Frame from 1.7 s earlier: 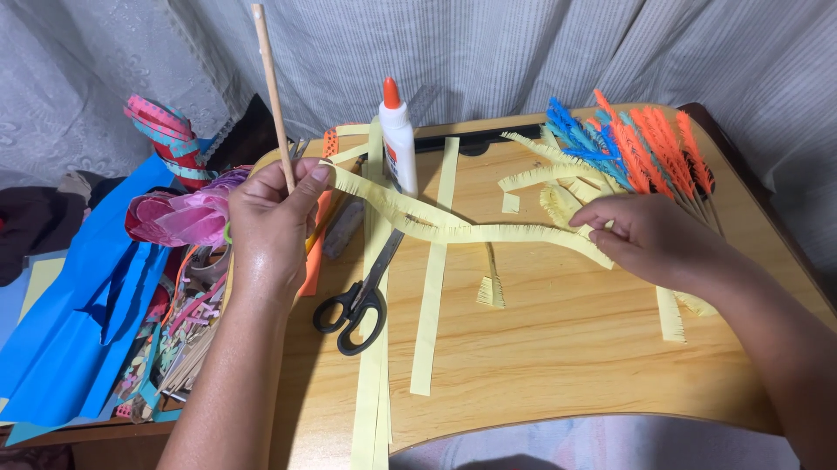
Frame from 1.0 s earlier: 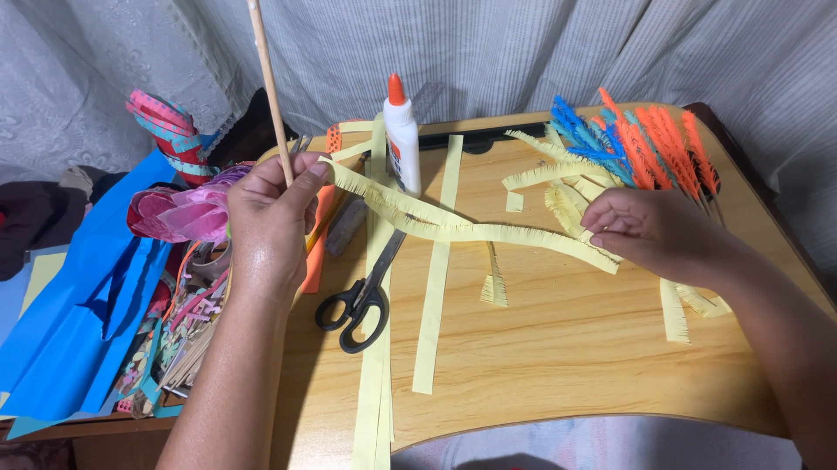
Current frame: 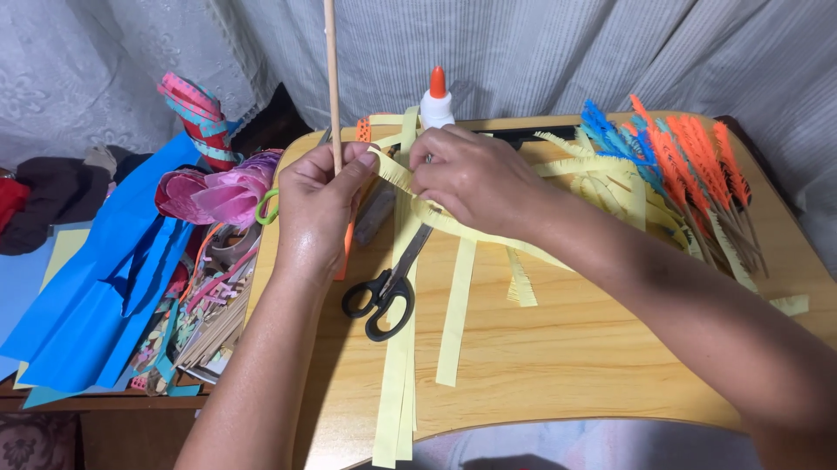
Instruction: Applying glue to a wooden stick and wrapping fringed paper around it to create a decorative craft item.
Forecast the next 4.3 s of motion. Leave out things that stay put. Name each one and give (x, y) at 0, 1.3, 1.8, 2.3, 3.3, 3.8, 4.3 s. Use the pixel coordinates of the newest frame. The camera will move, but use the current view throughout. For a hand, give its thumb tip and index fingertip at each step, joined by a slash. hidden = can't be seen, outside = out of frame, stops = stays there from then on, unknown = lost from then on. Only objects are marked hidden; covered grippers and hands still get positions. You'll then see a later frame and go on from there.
wooden stick: (335, 115) (371, 112) (366, 109) (367, 110) (238, 107) (228, 105) (298, 104)
fringed yellow paper strip: (464, 230) (474, 236) (474, 240) (473, 244) (427, 222) (419, 213) (435, 238)
fringed yellow paper strip: (497, 239) (516, 241) (517, 246) (508, 246) (440, 200) (436, 192) (520, 194)
left hand: (377, 155)/(377, 153) (400, 166)/(399, 158) (396, 163)/(397, 154) (390, 159)/(387, 166) (289, 129)/(291, 133) (281, 130)/(282, 133) (342, 143)/(342, 131)
right hand: (423, 189)/(422, 193) (420, 150)/(417, 115) (400, 151)/(392, 108) (394, 159)/(379, 102) (451, 261)/(438, 248) (485, 248)/(465, 243) (604, 219)/(573, 236)

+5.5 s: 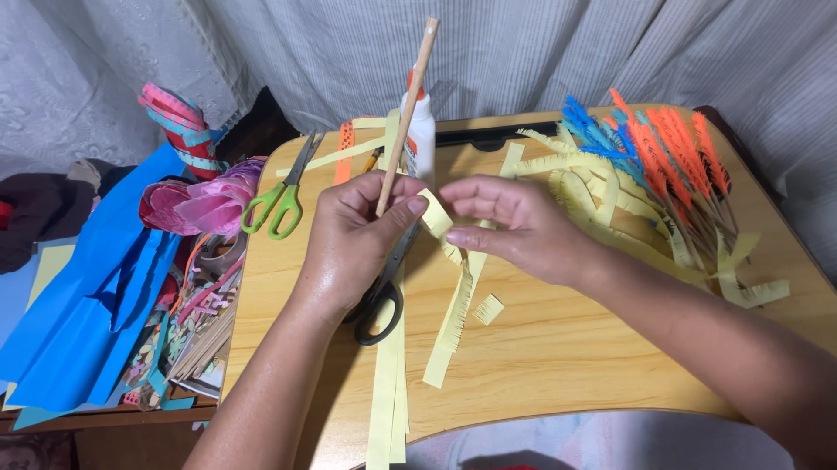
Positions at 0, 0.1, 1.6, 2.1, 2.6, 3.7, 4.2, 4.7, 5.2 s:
wooden stick: (403, 131) (406, 136) (504, 221) (505, 220) (528, 191) (590, 159) (571, 184) (570, 196) (570, 195)
fringed yellow paper strip: (463, 268) (464, 270) (469, 264) (470, 261) (475, 246) (525, 253) (516, 260) (511, 253) (512, 251)
black-handled scissors: (387, 281) (387, 281) (382, 280) (378, 276) (432, 237) (506, 254) (503, 270) stops
left hand: (427, 198)/(426, 190) (429, 202)/(428, 192) (368, 312)/(364, 281) (368, 306)/(356, 294) (434, 266)/(439, 241) (487, 294)/(509, 236) (476, 309)/(499, 252) (477, 313)/(497, 257) (483, 310)/(500, 271)
right hand: (453, 237)/(438, 205) (454, 240)/(442, 231) (497, 247)/(495, 251) (500, 249)/(500, 253) (522, 218)/(520, 220) (591, 214)/(588, 204) (570, 246)/(573, 221) (565, 249)/(565, 233) (567, 246)/(566, 240)

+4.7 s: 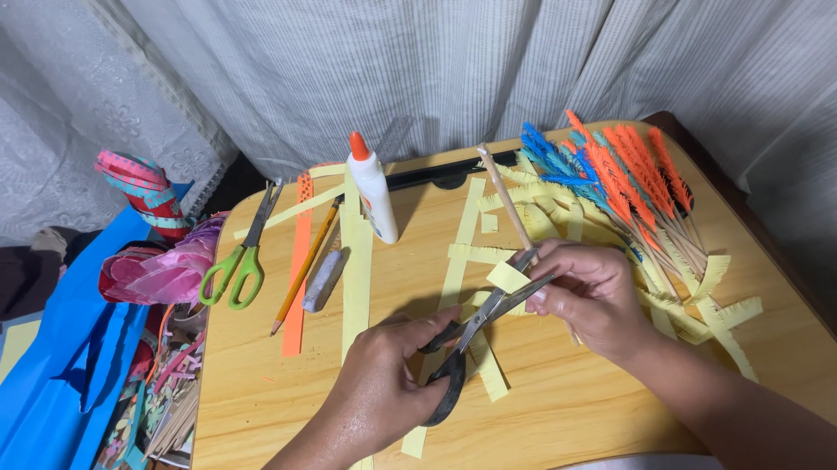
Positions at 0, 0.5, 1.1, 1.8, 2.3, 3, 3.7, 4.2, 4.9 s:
left hand: (445, 377)/(461, 312) (451, 374)/(466, 328) (453, 371)/(463, 349) (439, 375)/(457, 312) (447, 369)/(460, 312) (450, 376)/(459, 314) (446, 377)/(461, 322) (441, 377)/(462, 337) (443, 377)/(459, 349)

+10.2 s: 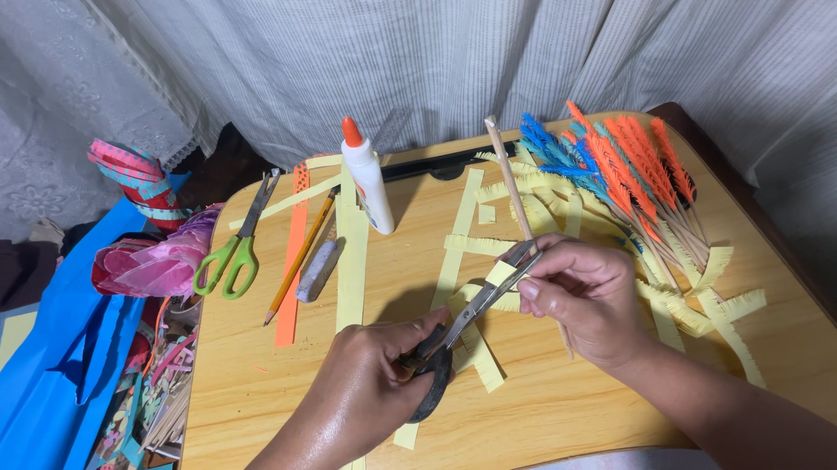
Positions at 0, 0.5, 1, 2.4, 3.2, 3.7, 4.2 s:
left hand: (436, 371)/(453, 327) (427, 372)/(451, 332) (432, 374)/(451, 345) (443, 377)/(452, 325) (423, 378)/(447, 326) stops

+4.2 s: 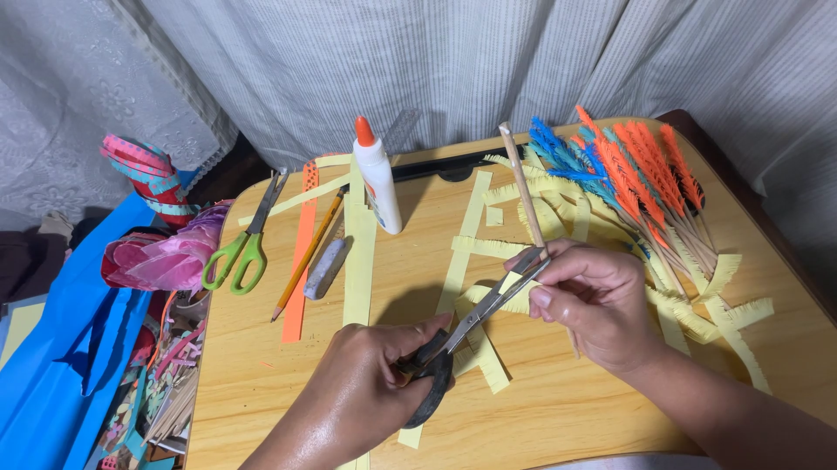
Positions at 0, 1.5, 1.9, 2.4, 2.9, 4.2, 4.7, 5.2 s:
black-handled scissors: (462, 328) (463, 331) (463, 330) (464, 332) (463, 330) (385, 287) (385, 295) (397, 295)
left hand: (428, 379)/(454, 326) (434, 382)/(452, 312) (435, 381)/(453, 314) (436, 381)/(452, 312) (435, 379)/(453, 313) (359, 333)/(345, 290) (354, 341)/(339, 289) (416, 299)/(416, 279)
right hand: (533, 298)/(536, 294) (538, 297)/(537, 291) (537, 300)/(542, 296) (538, 299)/(543, 297) (539, 298)/(544, 296) (542, 271)/(542, 263) (538, 266)/(534, 261) (526, 277)/(520, 271)

